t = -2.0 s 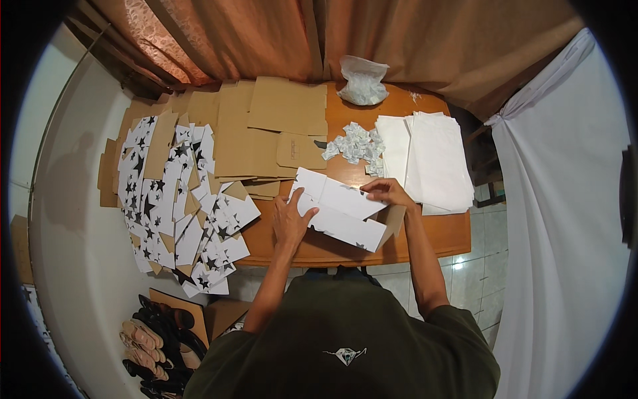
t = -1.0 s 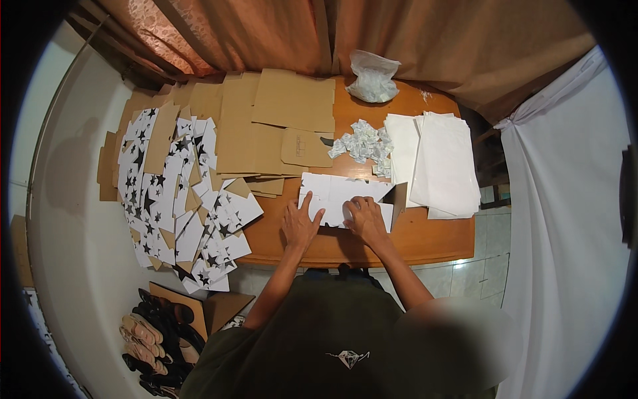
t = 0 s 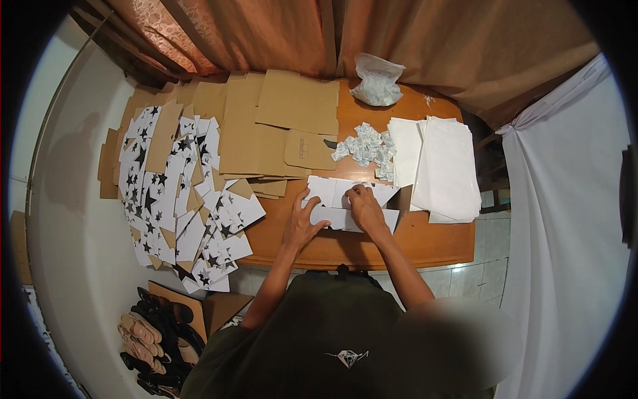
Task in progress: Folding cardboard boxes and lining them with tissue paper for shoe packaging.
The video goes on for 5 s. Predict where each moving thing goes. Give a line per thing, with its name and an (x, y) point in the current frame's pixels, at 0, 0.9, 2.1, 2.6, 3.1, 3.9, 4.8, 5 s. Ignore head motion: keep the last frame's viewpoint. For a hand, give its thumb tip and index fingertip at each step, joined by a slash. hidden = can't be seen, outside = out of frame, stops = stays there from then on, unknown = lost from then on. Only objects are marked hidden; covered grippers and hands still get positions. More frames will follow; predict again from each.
left hand: (330, 223)/(319, 202) (321, 200)/(307, 190) (296, 179)/(289, 161) (300, 183)/(294, 168) (322, 200)/(320, 178) (308, 187)/(302, 169) (307, 189)/(308, 164) (300, 194)/(301, 167)
right hand: (350, 205)/(348, 194) (351, 186)/(348, 178) (342, 224)/(355, 187) (346, 226)/(353, 193) (346, 223)/(351, 196) (346, 214)/(355, 201) (342, 220)/(353, 203) (340, 213)/(350, 204)

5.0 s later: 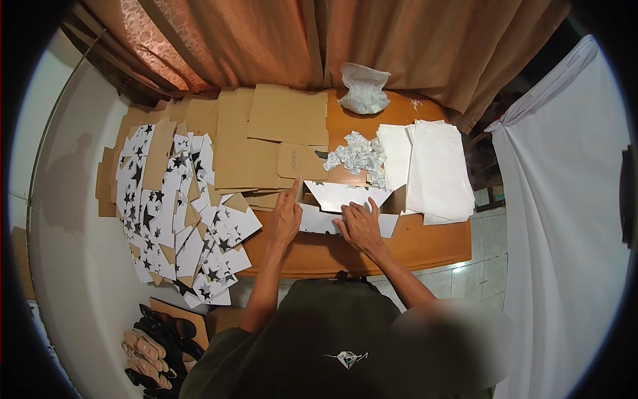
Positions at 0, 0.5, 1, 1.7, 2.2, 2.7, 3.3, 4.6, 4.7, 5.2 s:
star-patterned cardboard shoe box: (347, 208) (346, 216) (345, 215) (340, 211) (345, 207) (358, 217) (366, 219) (373, 219) stops
left hand: (296, 204)/(297, 179) (305, 218)/(304, 192) (319, 207)/(321, 190) (323, 207)/(323, 195) (334, 222)/(330, 189) (364, 229)/(356, 190) (378, 239)/(383, 220) (395, 237)/(386, 223) (394, 237)/(385, 222) (359, 216)/(346, 203)
right hand: (336, 221)/(345, 211) (335, 224)/(341, 215) (332, 225)/(338, 214) (328, 225)/(331, 213) (337, 222)/(338, 210) (415, 193)/(415, 179) (398, 208)/(400, 198) (394, 217)/(406, 197) (393, 217)/(406, 197) (392, 218)/(400, 197)

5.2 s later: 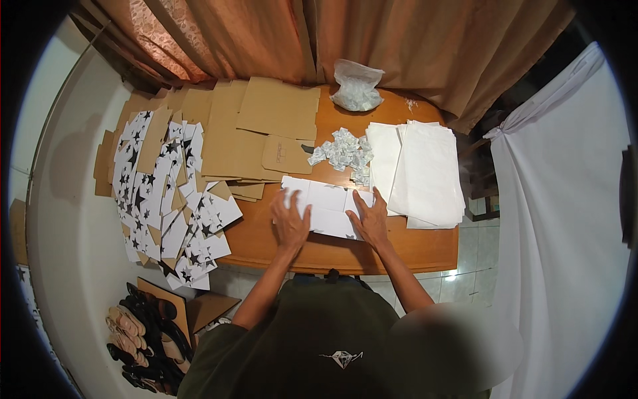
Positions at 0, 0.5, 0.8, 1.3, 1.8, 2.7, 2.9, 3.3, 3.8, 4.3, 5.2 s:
star-patterned cardboard shoe box: (326, 208) (321, 194) (317, 168) (311, 162) (312, 195) (310, 197) (312, 195) (310, 200) (308, 197) stops
left hand: (311, 208)/(297, 193) (283, 201)/(259, 185) (251, 194)/(214, 170) (210, 218)/(211, 181) (256, 219)/(250, 209) (261, 219)/(247, 200) (264, 218)/(249, 200) (260, 227)/(247, 207) (269, 239)/(273, 231) (260, 226)/(261, 218) (260, 187)/(253, 188)
right hand: (348, 213)/(357, 191) (338, 209)/(372, 185) (333, 204)/(383, 168) (359, 203)/(367, 184) (339, 226)/(346, 218) (330, 221)/(337, 203) (330, 218)/(337, 201) (327, 226)/(333, 210) (298, 245)/(294, 232) (317, 232)/(320, 221) (338, 189)/(343, 191)

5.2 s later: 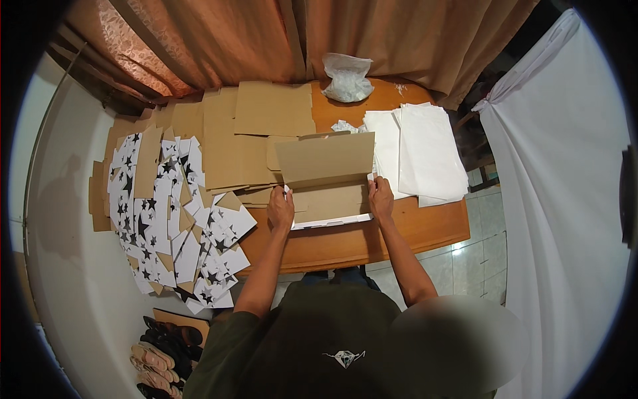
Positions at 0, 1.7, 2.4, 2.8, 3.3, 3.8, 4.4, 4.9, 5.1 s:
star-patterned cardboard shoe box: (329, 192) (328, 146) stops
white tissue paper sheet: (432, 154) (459, 140) (448, 141) (440, 142) (421, 167) (352, 216) (335, 193) (332, 191) (329, 192)
left hand: (291, 190)/(284, 192) (475, 153)/(470, 152) (458, 127)/(453, 126) (477, 134)/(473, 130) (455, 185)/(444, 174) (281, 226)/(287, 215) (294, 202)/(291, 195) (292, 184)/(283, 175) (315, 190)/(313, 179)
right hand: (372, 180)/(375, 182) (495, 161)/(495, 156) (479, 136)/(483, 132) (479, 143)/(477, 145) (479, 174)/(470, 166) (384, 214)/(378, 204) (379, 172)/(383, 149) (368, 163)/(375, 143) (341, 189)/(339, 175)

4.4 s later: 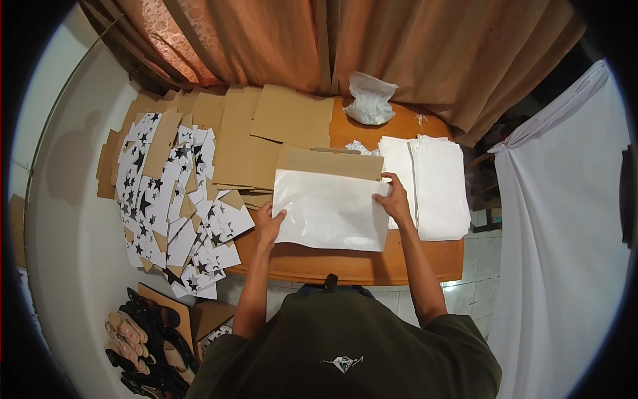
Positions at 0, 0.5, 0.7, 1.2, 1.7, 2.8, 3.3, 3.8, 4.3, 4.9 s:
white tissue paper sheet: (330, 209) (326, 211) (325, 211) (327, 219) stops
left hand: (286, 212)/(285, 205) (287, 195)/(280, 185) (308, 204)/(309, 193) (311, 209)/(312, 192) (310, 208)/(312, 191) (309, 218)/(313, 192) (305, 213)/(316, 192) (312, 213)/(312, 199) (316, 212)/(311, 204) (344, 198)/(343, 191)
right hand: (373, 198)/(381, 177) (364, 188)/(373, 170) (333, 208)/(334, 195) (330, 210)/(336, 191) (332, 210)/(338, 196) (336, 208)/(337, 197) (340, 204)/(340, 198) (334, 216)/(339, 206) (332, 213)/(338, 209) (361, 200)/(364, 193)

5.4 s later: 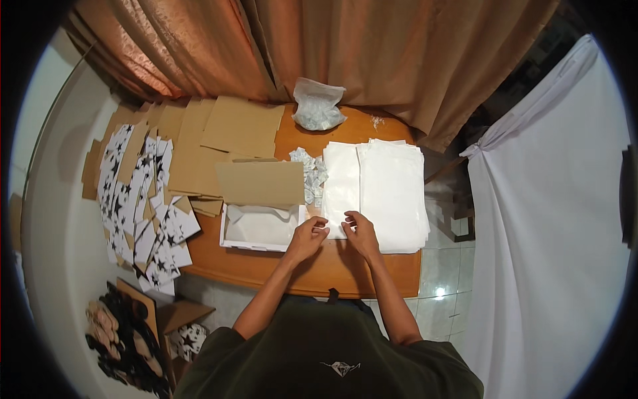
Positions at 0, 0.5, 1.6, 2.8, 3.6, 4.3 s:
star-patterned cardboard shoe box: (262, 212) (262, 212) (262, 212) (262, 212) (262, 212) (256, 226)
small silica gel packet: hidden hidden (323, 141) (353, 227) (208, 233) (192, 232)
small silica gel packet: hidden hidden (333, 172) (346, 183) stops
left hand: (326, 233)/(324, 226) (355, 201)/(348, 197) (326, 146)/(323, 145) (348, 226)/(343, 225) (205, 237)/(207, 229) (191, 174)/(191, 165)
right hand: (342, 226)/(345, 217) (359, 195)/(358, 190) (333, 142)/(334, 140) (351, 222)/(348, 219) (218, 233)/(223, 224) (206, 180)/(208, 170)

